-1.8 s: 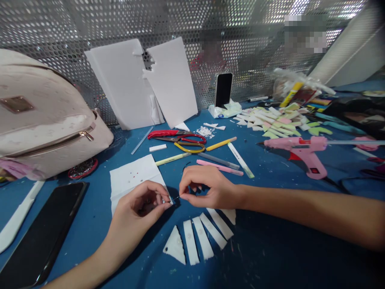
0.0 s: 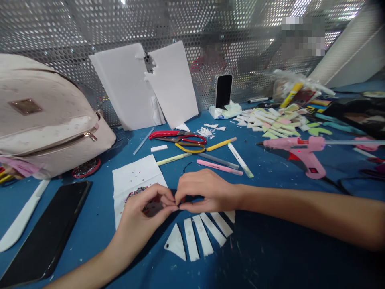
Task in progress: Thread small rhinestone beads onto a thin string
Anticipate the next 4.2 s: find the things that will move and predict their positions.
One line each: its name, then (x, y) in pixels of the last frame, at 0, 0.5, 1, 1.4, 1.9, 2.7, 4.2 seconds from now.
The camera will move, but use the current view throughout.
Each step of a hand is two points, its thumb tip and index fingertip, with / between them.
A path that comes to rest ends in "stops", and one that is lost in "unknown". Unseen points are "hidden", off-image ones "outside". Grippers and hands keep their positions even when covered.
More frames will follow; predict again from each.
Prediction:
thin beading string: (178, 207) (185, 176) (179, 210) (178, 205) (178, 195) stops
left hand: (176, 203)/(173, 204) (181, 223)/(188, 234) (174, 204)/(175, 212) (172, 203)/(173, 210) (152, 177)/(158, 180) (155, 183)/(156, 191) (163, 195)/(165, 191)
right hand: (181, 206)/(179, 207) (187, 164)/(189, 166) (181, 214)/(180, 206) (179, 207)/(179, 204) (179, 193)/(181, 194) (179, 193)/(181, 194) (181, 194)/(184, 196)

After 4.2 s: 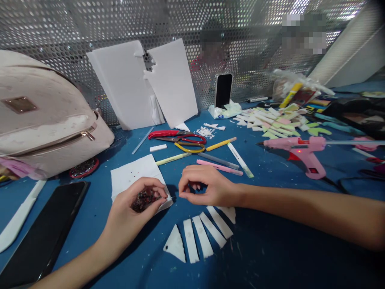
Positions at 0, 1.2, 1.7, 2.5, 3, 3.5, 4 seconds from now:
thin beading string: (177, 197) (177, 196) (177, 200) (181, 222) (182, 222) (183, 187) (179, 182)
left hand: (163, 196)/(164, 192) (160, 196)/(164, 194) (165, 199)/(170, 199) (177, 217)/(175, 221) (176, 217)/(176, 221) (183, 241)/(193, 254) (179, 228)/(191, 237)
right hand: (181, 195)/(183, 197) (181, 195)/(183, 196) (181, 199)/(183, 200) (184, 229)/(180, 220) (183, 227)/(181, 221) (184, 185)/(186, 184) (182, 179)/(179, 181)

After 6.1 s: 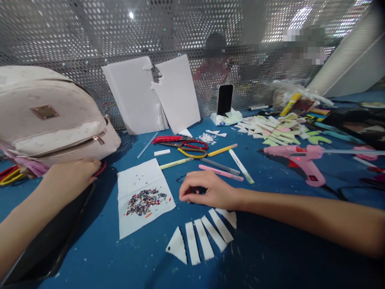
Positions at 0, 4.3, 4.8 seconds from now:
round red lid of rhinestones: (99, 168) (136, 167) (136, 167)

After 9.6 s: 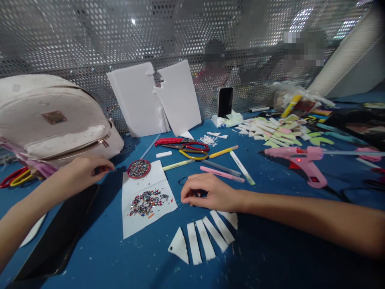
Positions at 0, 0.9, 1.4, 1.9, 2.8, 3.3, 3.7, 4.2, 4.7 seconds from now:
thin beading string: (181, 201) (182, 200) (182, 200) (181, 199) (183, 190) (184, 197) stops
left hand: (110, 171)/(117, 172) (164, 184)/(165, 191) (171, 200)/(175, 204) (171, 201)/(173, 202) (169, 199)/(172, 200) (170, 199)/(171, 202) (173, 202)/(174, 207) (171, 202)/(171, 198) (172, 202)/(173, 205)
right hand: (183, 203)/(184, 203) (184, 201)/(184, 201) (185, 200)/(185, 200) (185, 199)/(187, 200) (188, 192)/(190, 193) (189, 198)/(192, 200) (189, 197)/(192, 200) (188, 199)/(191, 201) (188, 201)/(192, 202)

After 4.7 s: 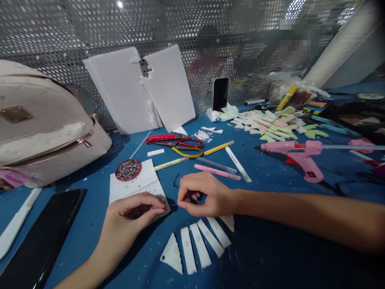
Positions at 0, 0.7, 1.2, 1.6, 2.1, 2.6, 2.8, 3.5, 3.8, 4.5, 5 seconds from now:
thin beading string: (176, 205) (175, 206) (176, 205) (175, 205) (175, 205) (174, 211) (174, 211) (174, 208) (173, 209) (173, 213) (174, 215)
left hand: (163, 207)/(165, 210) (164, 207)/(163, 209) (164, 206)/(164, 208) (164, 207)/(163, 209) (162, 207)/(164, 210) (165, 209)/(169, 212) (166, 211)/(168, 214) (165, 208)/(168, 211) (166, 211)/(167, 214) (169, 210)/(169, 217) (170, 211)/(170, 217)
right hand: (181, 206)/(184, 207) (181, 206)/(184, 207) (181, 205)/(184, 206) (180, 204)/(184, 206) (180, 205)/(184, 206) (179, 209)/(183, 212) (179, 209)/(182, 211) (180, 208)/(182, 209) (179, 208)/(179, 210) (178, 210)/(176, 212) (177, 210)/(176, 213)

